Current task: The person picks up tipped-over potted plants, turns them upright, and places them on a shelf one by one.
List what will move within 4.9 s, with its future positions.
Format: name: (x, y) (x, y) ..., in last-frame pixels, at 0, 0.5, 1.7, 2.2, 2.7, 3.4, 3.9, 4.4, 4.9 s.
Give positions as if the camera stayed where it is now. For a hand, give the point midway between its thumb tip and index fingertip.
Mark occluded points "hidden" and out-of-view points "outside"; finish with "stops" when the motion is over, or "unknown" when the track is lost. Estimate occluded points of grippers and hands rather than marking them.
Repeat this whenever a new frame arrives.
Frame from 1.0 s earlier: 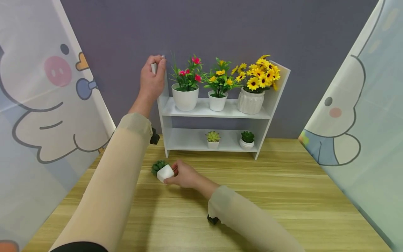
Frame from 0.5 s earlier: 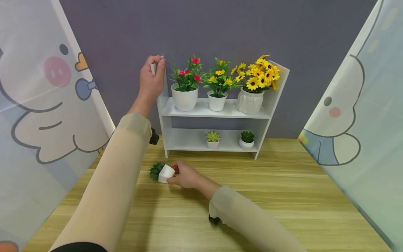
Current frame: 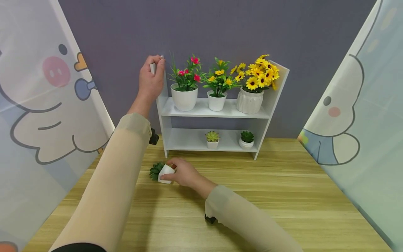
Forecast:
dark green succulent in a white square pot: (162, 173) (164, 173) (174, 173) (175, 173) (175, 172) (176, 159) (181, 144) (184, 141) (184, 138)
right hand: (160, 174) (162, 176) (178, 178) (179, 179) (176, 179) (178, 160) (183, 145) (188, 142) (187, 140)

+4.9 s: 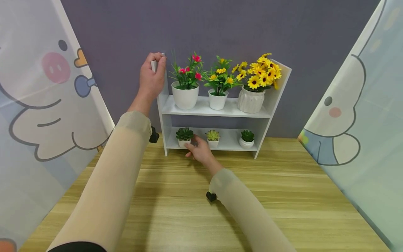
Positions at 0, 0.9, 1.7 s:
right hand: (187, 139) (186, 140) (188, 149)

